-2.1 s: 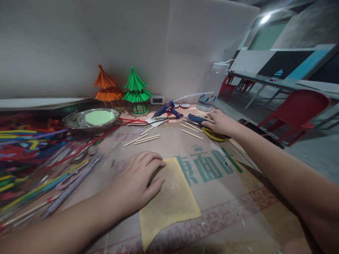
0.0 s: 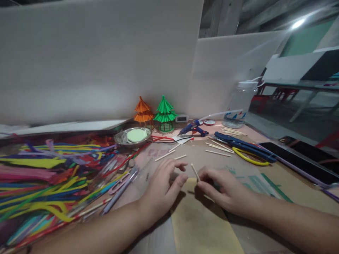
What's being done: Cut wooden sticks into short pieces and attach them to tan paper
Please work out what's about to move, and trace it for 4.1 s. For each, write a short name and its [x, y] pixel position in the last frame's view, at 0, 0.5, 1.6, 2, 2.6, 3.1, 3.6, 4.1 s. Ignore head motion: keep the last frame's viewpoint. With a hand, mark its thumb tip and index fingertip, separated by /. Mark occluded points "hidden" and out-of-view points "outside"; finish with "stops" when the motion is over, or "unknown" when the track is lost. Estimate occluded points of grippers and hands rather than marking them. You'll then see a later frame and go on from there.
short wooden stick: [196, 174] [191, 176] [202, 173] [207, 164] [205, 172] [199, 177] [199, 175] [206, 177]
left hand: [185, 174]/[187, 168] [183, 172]/[187, 178] [186, 181]/[190, 177] [191, 185]/[193, 183] [194, 188]/[193, 191] [194, 191]/[194, 193] [195, 193]/[190, 199] [191, 201]/[195, 195]
right hand: [197, 182]/[200, 188] [195, 182]/[197, 189] [197, 173]/[201, 177] [201, 166]/[202, 170] [195, 180]/[197, 179] [194, 185]/[196, 190] [202, 176]/[193, 174] [199, 181]/[202, 187]

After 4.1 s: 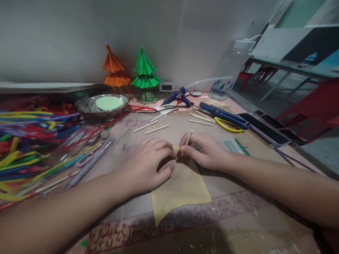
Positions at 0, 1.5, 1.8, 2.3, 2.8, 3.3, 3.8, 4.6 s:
short wooden stick: [187, 143] [187, 138] [185, 140] [185, 146] [185, 147] [185, 144] [184, 143] [190, 136]
left hand: [171, 165]/[175, 160] [175, 160]/[175, 161] [172, 162]/[176, 162] [170, 160]/[174, 162] [171, 160]/[175, 162] [170, 160]/[174, 162] [170, 160]/[174, 162] [161, 154]/[174, 152]
right hand: [180, 147]/[183, 152] [179, 143]/[181, 150] [178, 146]/[180, 152] [176, 151]/[177, 158] [176, 153]/[178, 160] [176, 152]/[178, 159] [176, 152]/[177, 159] [183, 137]/[186, 148]

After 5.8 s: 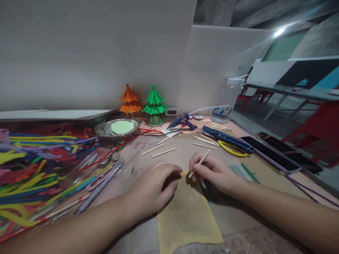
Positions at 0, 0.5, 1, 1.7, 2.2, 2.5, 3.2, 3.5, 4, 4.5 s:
short wooden stick: [200, 163] [192, 164] [197, 157] [195, 174] [195, 182] [196, 179] [194, 179] stops
left hand: [174, 182]/[182, 176] [179, 179]/[181, 181] [177, 181]/[181, 183] [181, 194]/[183, 185] [182, 194]/[183, 188] stops
right hand: [190, 165]/[191, 171] [188, 167]/[186, 169] [192, 158]/[191, 164] [187, 182]/[192, 187] [187, 186]/[192, 192] [187, 184]/[191, 191] [186, 185]/[190, 193] [187, 184]/[190, 192] [186, 184]/[189, 192] [186, 187]/[189, 195]

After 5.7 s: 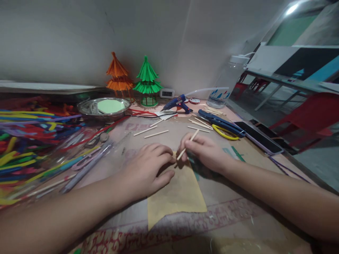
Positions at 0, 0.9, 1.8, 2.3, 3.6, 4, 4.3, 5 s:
tan paper sheet: [175, 189] [175, 190] [177, 190] [176, 188] [176, 188] [173, 175] [174, 171] [171, 166]
short wooden stick: [188, 145] [195, 123] hidden hidden hidden hidden hidden hidden
short wooden stick: [156, 134] [156, 134] [173, 121] [185, 140] [190, 145] [188, 153] [186, 149] [186, 171]
left hand: [172, 171]/[175, 166] [172, 172]/[175, 165] [172, 173]/[174, 165] [173, 159]/[174, 159] [169, 169]/[173, 161] [167, 158]/[169, 153] [169, 169]/[176, 160] [171, 168]/[170, 162]
right hand: [182, 145]/[182, 152] [198, 129]/[196, 124] [169, 128]/[170, 130] [179, 143]/[177, 148] [181, 148]/[185, 152] [182, 152]/[184, 160] [179, 152]/[181, 159] [177, 173]/[179, 181]

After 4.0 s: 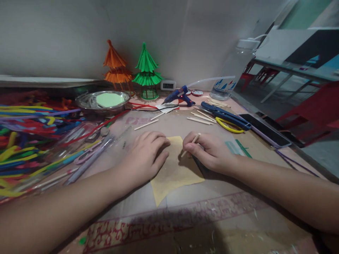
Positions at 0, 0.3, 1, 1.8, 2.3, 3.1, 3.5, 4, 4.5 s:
tan paper sheet: [175, 168] [176, 164] [172, 160] stops
short wooden stick: [191, 145] [188, 142] [188, 165] [186, 159] [188, 155] [187, 154] [186, 159] [187, 158] [188, 156]
left hand: [169, 152]/[171, 147] [170, 162]/[178, 153] [173, 161]/[172, 155] stops
right hand: [184, 145]/[186, 153] [181, 145]/[183, 152] [178, 167]/[181, 174] [178, 160]/[183, 170] stops

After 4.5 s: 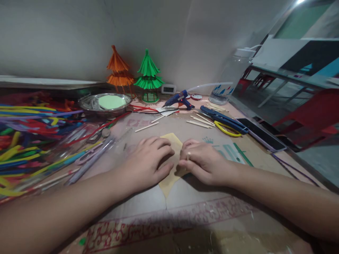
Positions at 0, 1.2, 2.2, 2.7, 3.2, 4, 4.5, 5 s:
short wooden stick: [188, 158] [185, 162] [184, 138] [183, 141] [184, 144] [181, 146] [191, 136] [189, 152]
left hand: [173, 163]/[172, 158] [173, 164]/[172, 159] [172, 152]/[173, 155] [175, 155]/[173, 156] [176, 160]/[174, 164] [176, 164]/[176, 165] [172, 159]/[177, 158] [173, 168]/[181, 162]
right hand: [178, 162]/[182, 172] [178, 165]/[183, 174] [184, 133]/[183, 136] [184, 139]/[182, 138] [179, 144]/[180, 147] [177, 153]/[178, 161] [185, 136]/[187, 140] [183, 157]/[186, 161]

